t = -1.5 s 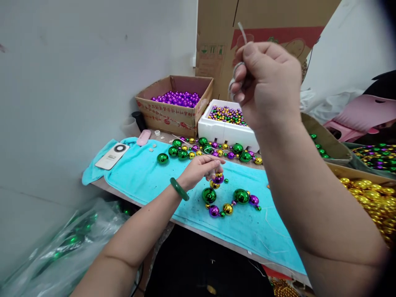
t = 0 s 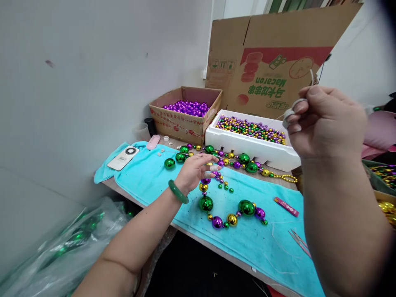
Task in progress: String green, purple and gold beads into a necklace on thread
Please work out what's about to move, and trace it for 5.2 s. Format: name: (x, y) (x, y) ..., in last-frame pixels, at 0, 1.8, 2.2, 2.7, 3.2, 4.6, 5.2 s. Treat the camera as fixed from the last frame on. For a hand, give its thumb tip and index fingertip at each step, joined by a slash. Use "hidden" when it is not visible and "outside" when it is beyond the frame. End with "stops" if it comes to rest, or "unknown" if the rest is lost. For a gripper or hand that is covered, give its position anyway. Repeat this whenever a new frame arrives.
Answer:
strand of green, purple and gold beads: (217, 222) (218, 206) (217, 207) (217, 206) (217, 204) (210, 197) (226, 187)
long needle with thread: (312, 80) (163, 97) (174, 111) (161, 88) (145, 61) hidden hidden
left hand: (214, 156)/(214, 158) (205, 128)/(208, 131) (192, 111)/(195, 117) unknown

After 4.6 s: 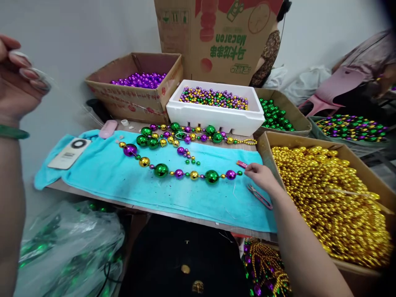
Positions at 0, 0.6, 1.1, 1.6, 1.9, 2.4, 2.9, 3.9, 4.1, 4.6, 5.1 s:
strand of green, purple and gold beads: (179, 174) (186, 162) stops
long needle with thread: hidden hidden (193, 153) (175, 161) (175, 161) (183, 164) (190, 168) (195, 169) (195, 170) (196, 160) (197, 156)
large green bead: (127, 150) (127, 150) (127, 150) (128, 145) (140, 142) (152, 148) (168, 156) (173, 155) (176, 156) (203, 168) (205, 165)
right hand: (246, 173)/(244, 174) (230, 157)/(229, 157) (182, 162)/(184, 165) (180, 170)/(183, 173) (186, 172)/(186, 173) (198, 177)/(195, 176) (201, 178)/(198, 177) (203, 175)/(202, 177) (201, 176)/(201, 178) (209, 174)/(210, 179) (210, 172)/(211, 176)

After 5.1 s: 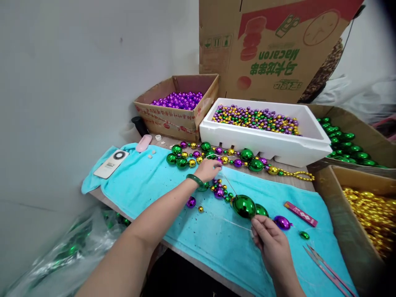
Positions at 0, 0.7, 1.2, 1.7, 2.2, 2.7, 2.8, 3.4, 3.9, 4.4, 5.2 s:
long needle with thread: (233, 190) (227, 191) (225, 190) (228, 185) (224, 188) (222, 190) (223, 190) (227, 192) (223, 193) (224, 191) (244, 188)
large green bead: (244, 206) (235, 202) (233, 202) (236, 203) (234, 203) (233, 204) (233, 205) (237, 207) (230, 210) (228, 215) (221, 225)
small purple bead: hidden (213, 167) (212, 169) (230, 189) (225, 189) (224, 190) (224, 190) (228, 193) (225, 197) (228, 208) (233, 232)
medium gold bead: (192, 163) hidden hidden (192, 162) (204, 166) (205, 170) (205, 170) (217, 180) (220, 187) (226, 196) (242, 233)
left hand: (221, 170)/(224, 170) (211, 169)/(215, 165) (214, 173)/(217, 162) (193, 166)/(193, 162) (202, 166)/(207, 160) (200, 167)/(210, 167) (200, 167)/(211, 167) (216, 185)/(215, 174) (216, 186)/(216, 179) (226, 181)/(231, 184) (237, 169)/(243, 172)
right hand: (252, 219)/(250, 221) (246, 216)/(245, 217) (242, 215)/(243, 217) (244, 215)/(244, 218) (243, 215)/(243, 217) (243, 218)/(242, 218) (244, 218)/(243, 219) (247, 219)/(245, 218) (238, 220)/(239, 223) (233, 226)/(233, 219) (250, 222)/(247, 221)

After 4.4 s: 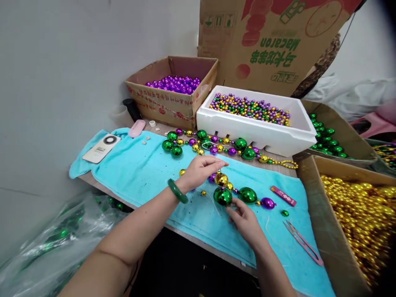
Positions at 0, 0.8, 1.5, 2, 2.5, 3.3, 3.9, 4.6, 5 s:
long needle with thread: (221, 175) (239, 172) (239, 178) (226, 179) (225, 179) (225, 180) (225, 180) (229, 175) (230, 176)
large green bead: (223, 196) (218, 203) stops
small purple bead: (223, 191) (227, 209) stops
medium gold bead: (222, 180) (235, 211) stops
small green bead: hidden hidden hidden (213, 156) (211, 155) (210, 155) (213, 159) (240, 195) (241, 195)
medium purple bead: hidden hidden hidden hidden hidden hidden hidden (208, 163) (212, 154)
left hand: (224, 164)/(229, 167) (234, 154)/(239, 158) (226, 165)/(230, 164) (212, 154)/(217, 152) (209, 153)/(213, 152) (207, 152)/(214, 152) (213, 151)/(220, 157) (209, 162)/(210, 161) (214, 160)/(217, 149)
right hand: (227, 206)/(227, 201) (243, 201)/(240, 201) (248, 203)/(242, 201) (239, 203)/(235, 201) (237, 204)/(234, 203) (238, 204)/(235, 203) (238, 203)/(235, 202) (243, 201)/(239, 200) (244, 201)/(240, 201)

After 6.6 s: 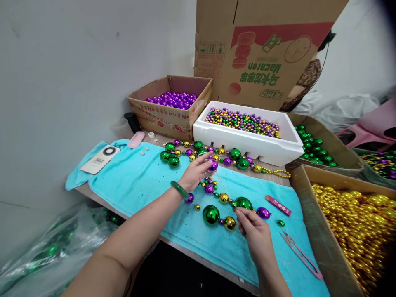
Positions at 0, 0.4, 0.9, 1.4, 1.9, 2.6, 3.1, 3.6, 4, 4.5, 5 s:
long needle with thread: (225, 188) (227, 188) (230, 183) (228, 182) (223, 183) (222, 181) (214, 184) (216, 187) (216, 187) (218, 190) (222, 189)
small green bead: (234, 205) (234, 203) (239, 204) (238, 203) (234, 202) (233, 204) (228, 205) (229, 205) (230, 206) (229, 211) (232, 213)
medium purple bead: (213, 165) (222, 177) (236, 193) (233, 193) (228, 193) (228, 195) (220, 196) (222, 196) (223, 197) (223, 202) (228, 204)
small gold bead: hidden hidden hidden (214, 160) (212, 162) (223, 183) (213, 185) (215, 185) (214, 186) (218, 193) (224, 195)
large green oval bead: (173, 162) (173, 162) (173, 162) (173, 162) (173, 162) (174, 163) (191, 165) (194, 166) (195, 168) (207, 176) (219, 184)
left hand: (213, 163)/(213, 153) (224, 177)/(223, 160) (214, 180)/(215, 180) (213, 159)/(216, 157) (211, 162)/(213, 159) (179, 169)/(178, 158) (190, 165)/(195, 156) (196, 171)/(198, 158) (202, 176)/(202, 159) (212, 175)/(210, 167) (218, 172)/(224, 171)
right hand: (236, 211)/(233, 211) (235, 209)/(232, 209) (242, 208)/(239, 207) (240, 209)/(237, 209) (235, 209)/(233, 208) (234, 209)/(232, 209) (229, 211)/(228, 212) (230, 213)/(229, 213) (232, 213)/(230, 211) (227, 212)/(228, 211) (231, 213)/(233, 209)

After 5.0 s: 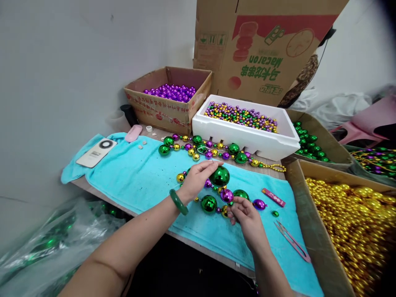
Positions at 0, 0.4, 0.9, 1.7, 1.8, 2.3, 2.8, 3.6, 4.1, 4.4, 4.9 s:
strand of green, purple and gold beads: (209, 183) (209, 194) (209, 203) (208, 184) (208, 184) (207, 184) (201, 180) (196, 177) (205, 182) stops
long needle with thread: (222, 181) (242, 174) (272, 184) (265, 193) (257, 188) (269, 191) (283, 181) (305, 171) (295, 218) (238, 178) (231, 181)
large green bead: (209, 204) (209, 204) (209, 204) (209, 204) (209, 204) (180, 192) (155, 182) (155, 171) stops
medium gold bead: (226, 211) (226, 212) (222, 226) hidden hidden hidden hidden (162, 182) stops
medium purple bead: (226, 196) (233, 208) (237, 242) (223, 238) (223, 238) (223, 226) (192, 190) hidden hidden hidden hidden
large green oval bead: (220, 176) (246, 206) (258, 267) (235, 230) (233, 228) (233, 223) (213, 204) (201, 195) (201, 199) stops
small purple bead: hidden hidden hidden hidden hidden hidden (205, 172) (205, 172) (205, 172) (209, 167) (218, 157)
left hand: (218, 165)/(225, 163) (251, 167)/(259, 171) (294, 188)/(302, 195) (244, 236)/(246, 208) (245, 239)/(244, 206) (241, 245)/(229, 198) (180, 190)/(181, 186) (203, 203)/(206, 192) (205, 181)/(203, 180) (207, 171)/(209, 172) (216, 156)/(220, 156)
right hand: (230, 204)/(232, 201) (249, 204)/(246, 196) (249, 209)/(246, 209) (247, 206)/(243, 201) (246, 205)/(241, 199) (258, 206)/(253, 202) (267, 206)/(262, 202) (292, 206)/(287, 203) (312, 210)/(309, 206) (247, 200)/(242, 199) (244, 202)/(239, 201)

